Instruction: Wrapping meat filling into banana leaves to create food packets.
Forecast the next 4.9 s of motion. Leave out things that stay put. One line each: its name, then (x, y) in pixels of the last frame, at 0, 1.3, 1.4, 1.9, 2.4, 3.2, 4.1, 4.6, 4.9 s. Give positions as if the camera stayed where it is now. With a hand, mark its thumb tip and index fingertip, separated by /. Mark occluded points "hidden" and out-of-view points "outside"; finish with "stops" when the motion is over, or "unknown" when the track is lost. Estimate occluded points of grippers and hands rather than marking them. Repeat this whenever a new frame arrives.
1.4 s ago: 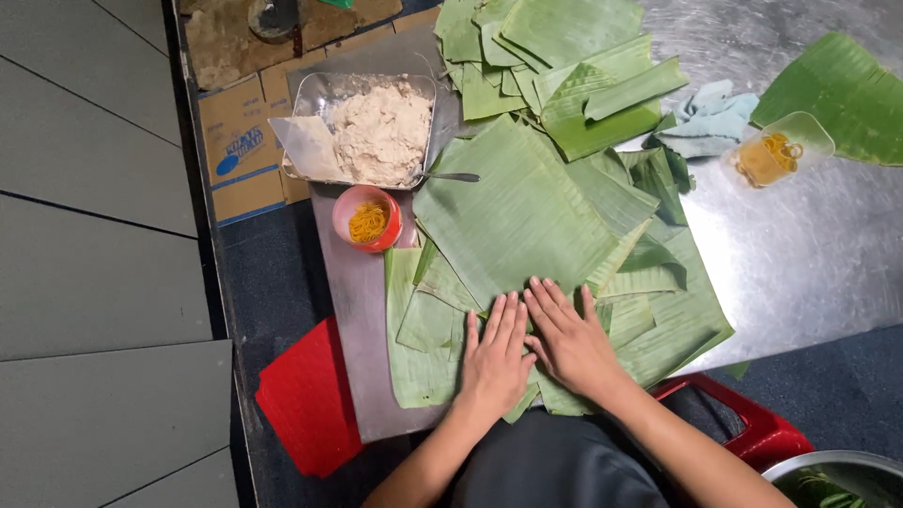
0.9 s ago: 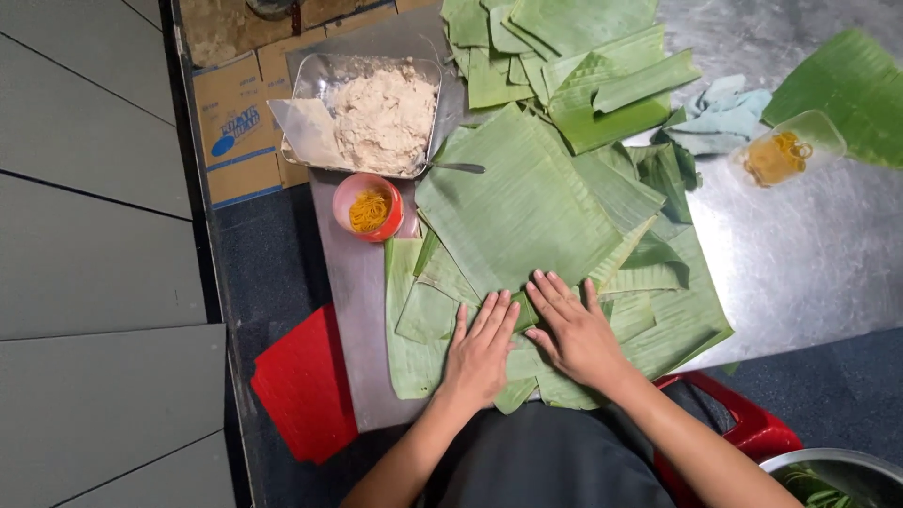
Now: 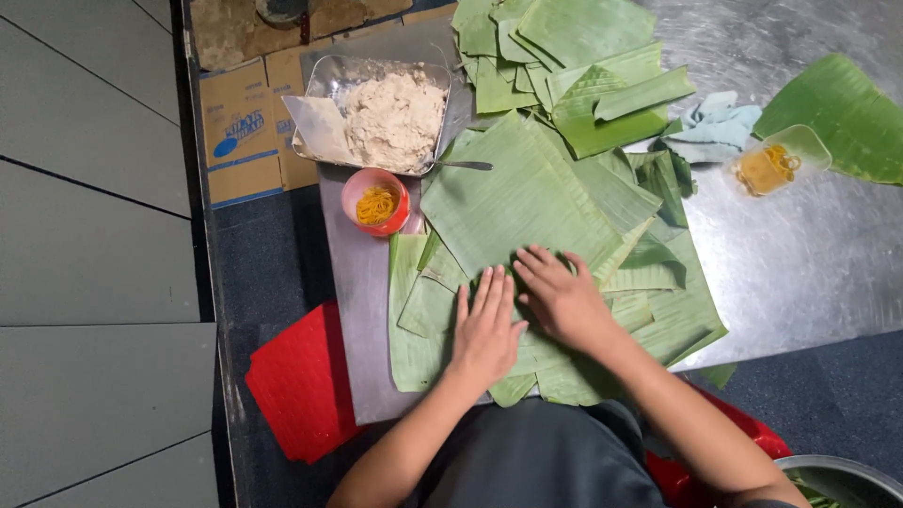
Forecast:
folded banana leaf packet: (518, 299) (524, 296) (525, 293) (521, 282) (538, 313) (542, 317) (522, 301) stops
left hand: (527, 322)/(510, 280) (536, 326)/(522, 268) (536, 326)/(522, 268) (523, 310)/(515, 267) (540, 325)/(535, 313) (539, 330)/(540, 311) (448, 303)/(448, 288) (420, 323)/(414, 302) (463, 339)/(458, 323)
right hand: (520, 296)/(515, 264) (534, 302)/(530, 265) (534, 302)/(530, 265) (533, 295)/(521, 273) (538, 310)/(544, 297) (549, 297)/(562, 314) (485, 265)/(504, 208) (451, 298)/(455, 238) (466, 287)/(465, 251)

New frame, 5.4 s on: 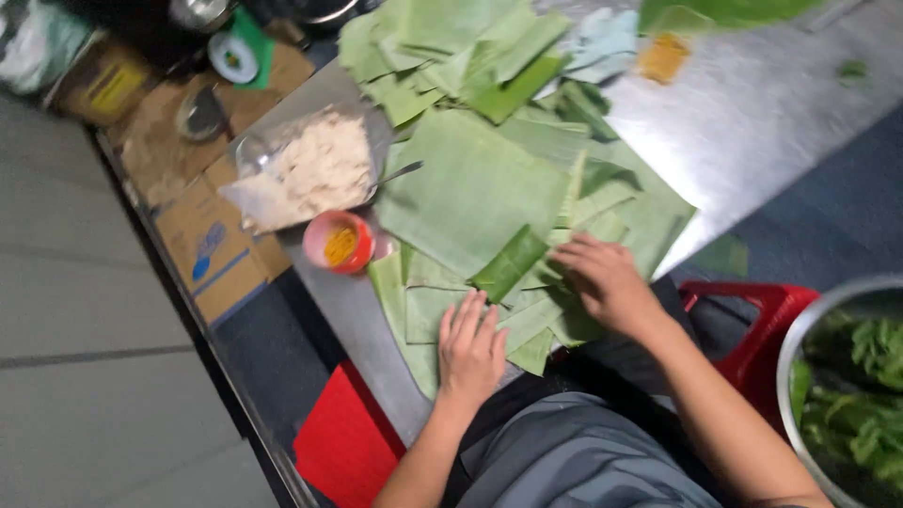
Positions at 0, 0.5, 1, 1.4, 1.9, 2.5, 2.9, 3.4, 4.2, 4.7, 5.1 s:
folded banana leaf packet: (508, 264) (508, 264) (491, 267) (487, 280) (512, 280) (529, 285) (538, 287) (848, 363) hidden hidden hidden
square banana leaf sheet: (468, 195) (468, 195) (468, 195) (468, 195) (468, 195) (468, 195) (468, 195) (468, 195) (468, 207) (478, 209) (457, 228)
left hand: (507, 327)/(496, 306) (486, 300)/(490, 277) (462, 287)/(465, 275) (451, 288)/(458, 282) (480, 277)/(480, 276) (500, 279)/(472, 259) (528, 294)/(516, 292) (614, 309)/(622, 285) (509, 339)/(502, 320) (491, 310)/(479, 300) (431, 326)/(414, 302)
right hand: (574, 280)/(552, 257) (620, 300)/(611, 289) (522, 272)/(502, 228) (512, 283)/(522, 266) (480, 261)/(467, 210) (483, 253)/(474, 219) (567, 278)/(562, 277) (858, 381)/(879, 364) (526, 229)/(530, 182) (556, 272)/(553, 262) (546, 228)/(547, 205)

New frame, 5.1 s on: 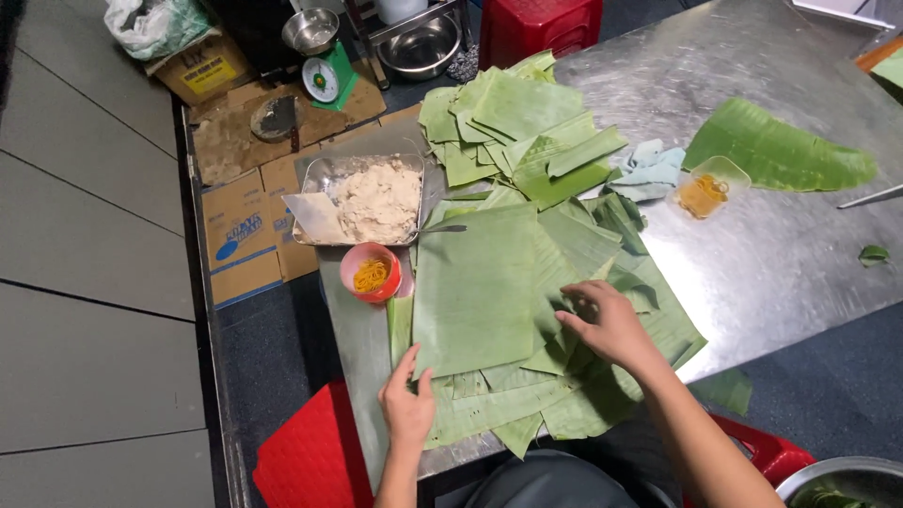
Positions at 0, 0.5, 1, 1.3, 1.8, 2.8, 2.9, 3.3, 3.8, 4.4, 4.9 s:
square banana leaf sheet: (476, 289) (469, 296) (472, 298) (491, 300) (478, 307) stops
metal spoon: (439, 229) (439, 229) (439, 229) (439, 229) (439, 229) (409, 206) (411, 209) (412, 204) (411, 217) (401, 236) (408, 213)
left hand: (426, 372)/(417, 346) (493, 374)/(483, 342) (478, 371)/(494, 357) (490, 377)/(497, 369) (490, 384)/(493, 370) (395, 363)/(394, 351) (332, 329)/(327, 325) (334, 265)/(279, 246) (343, 255)/(265, 225) (344, 249)/(270, 233) (348, 246)/(269, 227)
right hand: (557, 315)/(563, 294) (619, 232)/(639, 205) (626, 244)/(639, 225) (547, 258)/(554, 236) (434, 239)/(435, 216) (410, 210)/(412, 209) (417, 212)/(415, 213) (420, 203)/(417, 205) (414, 215)/(415, 218) (394, 239)/(396, 239) (408, 209)/(409, 211)

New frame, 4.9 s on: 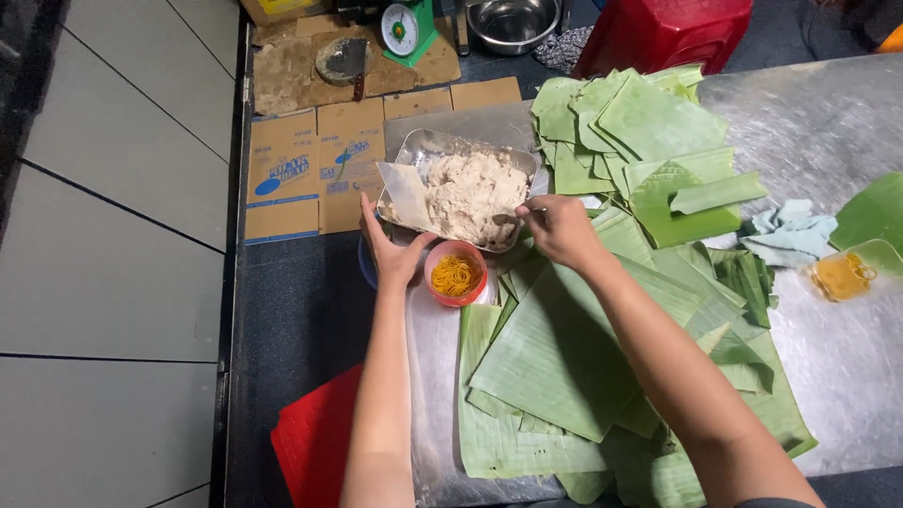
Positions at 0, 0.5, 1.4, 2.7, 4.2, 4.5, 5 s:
square banana leaf sheet: (577, 350) (577, 350) (577, 350) (602, 352) (594, 352) (609, 368) (615, 364)
metal spoon: (518, 216) (533, 211) (534, 222) (654, 381) (607, 355) (606, 367) (604, 381)
left hand: (438, 234)/(359, 194) (440, 232)/(362, 189) (441, 231)/(365, 188) (562, 459)/(563, 446) (549, 381)/(541, 355) (541, 377)/(558, 358) (564, 392)/(587, 379)
right hand: (521, 213)/(520, 214) (536, 204)/(531, 220) (543, 209)/(529, 219) (726, 401)/(711, 398) (676, 392)/(659, 379) (675, 409)/(660, 395) (656, 423)/(649, 407)

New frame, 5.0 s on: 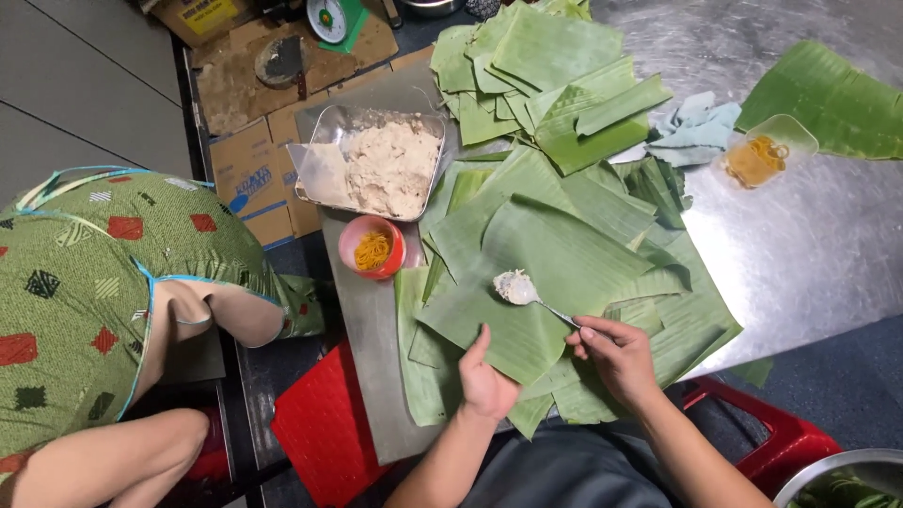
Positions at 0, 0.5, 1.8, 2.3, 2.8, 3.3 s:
square banana leaf sheet: (531, 286) (533, 288) (516, 283) (512, 287) (493, 293) (476, 324)
metal spoon: (547, 308) (556, 319) (546, 301) (536, 301) (553, 306) (526, 317)
left hand: (485, 323)/(510, 307) (483, 324)/(503, 308) (505, 336)/(515, 340) (507, 351)/(482, 374) (450, 345)/(456, 313) (433, 380)/(446, 319)
right hand: (584, 333)/(578, 320) (593, 349)/(585, 333) (587, 328)/(580, 311) (573, 320)/(565, 309) (594, 290)/(584, 290) (560, 285)/(549, 292)

